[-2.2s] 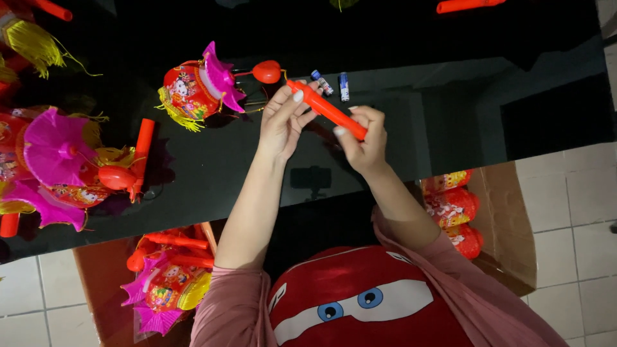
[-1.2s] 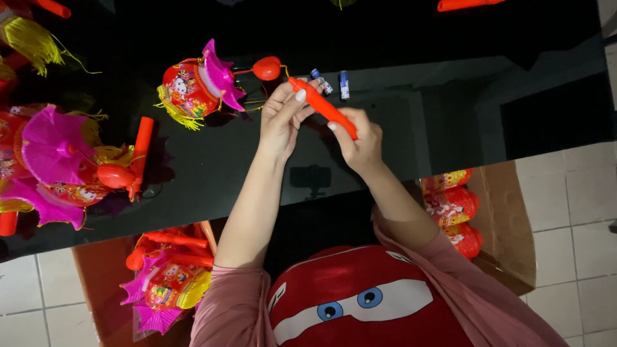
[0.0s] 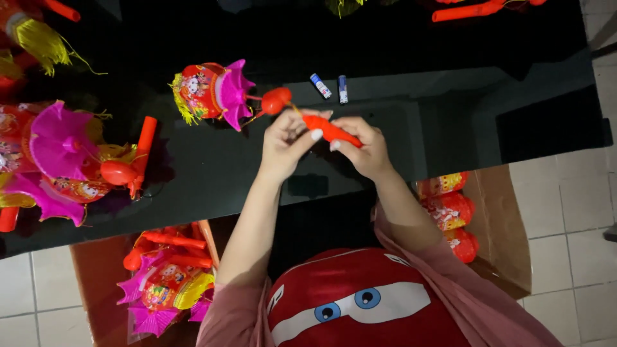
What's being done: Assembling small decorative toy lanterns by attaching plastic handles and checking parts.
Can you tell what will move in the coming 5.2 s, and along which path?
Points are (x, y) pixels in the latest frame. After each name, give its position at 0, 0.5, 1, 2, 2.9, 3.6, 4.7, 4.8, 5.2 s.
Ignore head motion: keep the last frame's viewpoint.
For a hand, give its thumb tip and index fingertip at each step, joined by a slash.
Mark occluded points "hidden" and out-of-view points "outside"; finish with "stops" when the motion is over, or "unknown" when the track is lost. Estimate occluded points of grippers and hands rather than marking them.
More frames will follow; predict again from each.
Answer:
red toy lantern with pink roof and handle: (206, 92) (335, 171) (264, 173) (159, 268) (180, 267) stops
red toy lantern with pink roof and handle: (66, 147) (66, 147) hidden hidden (44, 202) (201, 112) (334, 87) (328, 101) (327, 123)
red toy lantern with pink roof and handle: hidden hidden hidden hidden hidden (176, 182) (181, 117) stops
left hand: (325, 133)/(319, 114) (324, 227)/(297, 129) (281, 190)/(241, 153) (149, 257)/(73, 282) outside (201, 140)/(196, 158) (239, 113)/(188, 83) (297, 159)/(242, 83) (336, 157)/(332, 151)
right hand: (332, 144)/(334, 126) (406, 131)/(378, 112) (309, 153)/(301, 144) (187, 263)/(171, 253) (264, 188)/(256, 185) (205, 137)/(213, 68) (378, 98)/(384, 48) (372, 109)/(375, 56) (337, 132)/(340, 82)

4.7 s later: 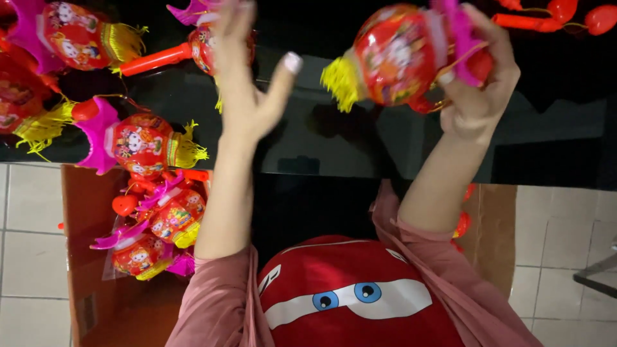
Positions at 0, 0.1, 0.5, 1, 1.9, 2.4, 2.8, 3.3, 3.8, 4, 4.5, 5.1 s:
red toy lantern with pink roof and handle: (397, 55) (387, 69) (374, 94) (387, 84) (375, 79) (384, 108) (386, 121) (387, 133) (387, 138) (387, 143) (385, 105) (382, 105)
left hand: (292, 56)/(249, 5) (345, 119)/(309, 20) (373, 133)/(369, 126) (328, 127)/(318, 124) (389, 104)/(384, 94) (357, 85)/(362, 80) (383, 87)/(381, 87) (395, 94)/(398, 73) (410, 111)/(408, 83) (398, 108)/(400, 96) (394, 105)/(390, 77) (376, 89)/(381, 83)
right hand: (449, 74)/(475, 19) (439, 84)/(462, 26) (391, 102)/(414, 46) (429, 83)/(443, 36) (387, 89)/(416, 51) (422, 119)/(438, 65) (428, 131)/(429, 76) (431, 127)/(422, 80) (432, 128)/(420, 82) (421, 118)/(420, 94) (408, 105)/(435, 74) (404, 101)/(422, 77)

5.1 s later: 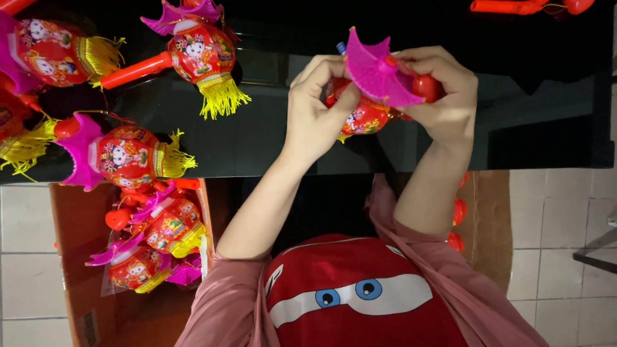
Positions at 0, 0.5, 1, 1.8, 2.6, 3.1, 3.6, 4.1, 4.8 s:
red toy lantern with pink roof and handle: (362, 101) (368, 120) (384, 155) (325, 88) (309, 81) (366, 58) (383, 43) (392, 49) (348, 130)
red plastic handle tube: hidden hidden hidden (389, 141) (282, 158) (377, 132) (357, 126) (331, 156) (323, 185)
left hand: (353, 86)/(359, 80) (315, 94)/(315, 96) (375, 125)/(376, 117) (340, 126)/(308, 61) (278, 104)/(287, 85) (337, 95)/(341, 72) (354, 116)/(356, 98) (329, 123)/(361, 120) (353, 154)/(330, 162)
right hand: (384, 95)/(399, 70) (406, 108)/(415, 79) (428, 162)/(436, 115) (396, 113)/(428, 66) (381, 117)/(391, 60) (352, 96)/(365, 59) (356, 78)/(398, 43) (352, 82)/(385, 53) (391, 140)/(376, 112)

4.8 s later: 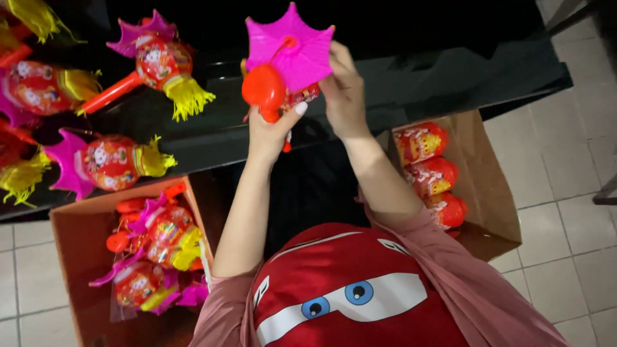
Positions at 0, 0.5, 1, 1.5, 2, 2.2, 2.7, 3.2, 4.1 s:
red toy lantern with pink roof and handle: (287, 79) (272, 63) (289, 53) (296, 34) (298, 44) (296, 50) stops
red plastic handle tube: (285, 142) (271, 129) (258, 113) (298, 77) (284, 82) stops
left hand: (303, 105)/(286, 120) (275, 85)/(273, 98) (228, 57)/(249, 60) (249, 41)/(263, 24) (253, 64)/(261, 52) (248, 70)/(255, 58) (244, 70)/(253, 59) stops
right hand: (319, 69)/(304, 54) (302, 88)/(302, 45) (286, 60)/(297, 44) (297, 91)/(296, 94) (305, 89)/(305, 112) (298, 94)/(300, 99) (296, 91)/(300, 86) (292, 94)/(301, 80) (294, 93)/(302, 81)

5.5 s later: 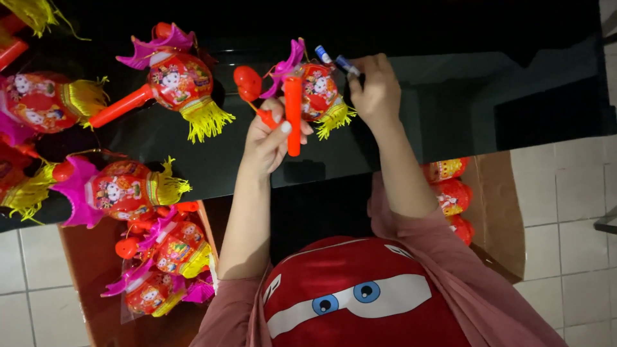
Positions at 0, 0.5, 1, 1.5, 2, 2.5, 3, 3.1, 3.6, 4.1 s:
red toy lantern with pink roof and handle: (314, 91) (315, 87) (314, 86) (313, 87) (305, 85) (309, 87) (319, 86) (323, 87) stops
red plastic handle tube: (293, 116) (304, 113) (308, 112) (301, 114) (303, 116) (313, 119) (374, 119) (357, 128) (335, 137) (346, 141)
blue and white battery: (348, 67) (338, 87) hidden hidden hidden hidden hidden hidden hidden hidden
blue and white battery: (324, 56) (324, 56) (324, 56) (346, 40) (322, 92) (329, 105) (378, 92) (352, 105) hidden hidden
left hand: (290, 124)/(281, 121) (297, 125)/(280, 122) (298, 124)/(280, 122) (292, 122)/(277, 125) (295, 124)/(279, 125) (301, 128)/(289, 126) (273, 105)/(294, 102) (277, 102)/(295, 88) (302, 112)/(297, 101) (312, 118)/(306, 101)
right hand: (355, 76)/(355, 65) (349, 88)/(345, 74) (328, 52)/(329, 36) (348, 45)/(353, 22) (326, 97)/(332, 76) (300, 128)/(300, 105) (381, 120)/(367, 94) (365, 131)/(360, 108) (325, 140)/(330, 117) (340, 146)/(353, 118)

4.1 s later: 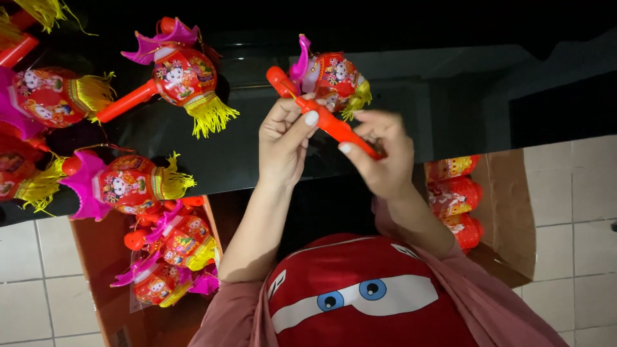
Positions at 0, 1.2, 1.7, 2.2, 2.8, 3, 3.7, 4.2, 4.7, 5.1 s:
red toy lantern with pink roof and handle: (332, 80) (334, 82) (335, 82) (335, 82) (333, 82) (333, 83) (342, 81) (308, 138) (312, 127) (292, 115)
red plastic handle tube: (351, 138) (345, 145) (338, 146) (343, 158) (337, 150) (338, 144) (362, 139) (406, 154) (409, 71) (365, 90)
left hand: (316, 114)/(311, 97) (312, 131)/(309, 103) (311, 134)/(312, 106) (311, 137)/(313, 111) (313, 135)/(315, 111) (318, 131)/(318, 106) (327, 153)/(267, 81) (325, 166)/(279, 90) (314, 159)/(298, 100) (305, 150)/(272, 98)
right hand: (345, 142)/(359, 114) (331, 151)/(341, 129) (339, 145)/(332, 125) (344, 141)/(330, 123) (322, 164)/(339, 125) (327, 148)/(332, 125) (367, 137)/(348, 149) (421, 181)/(375, 168) (430, 69)/(387, 65) (379, 87)/(351, 94)

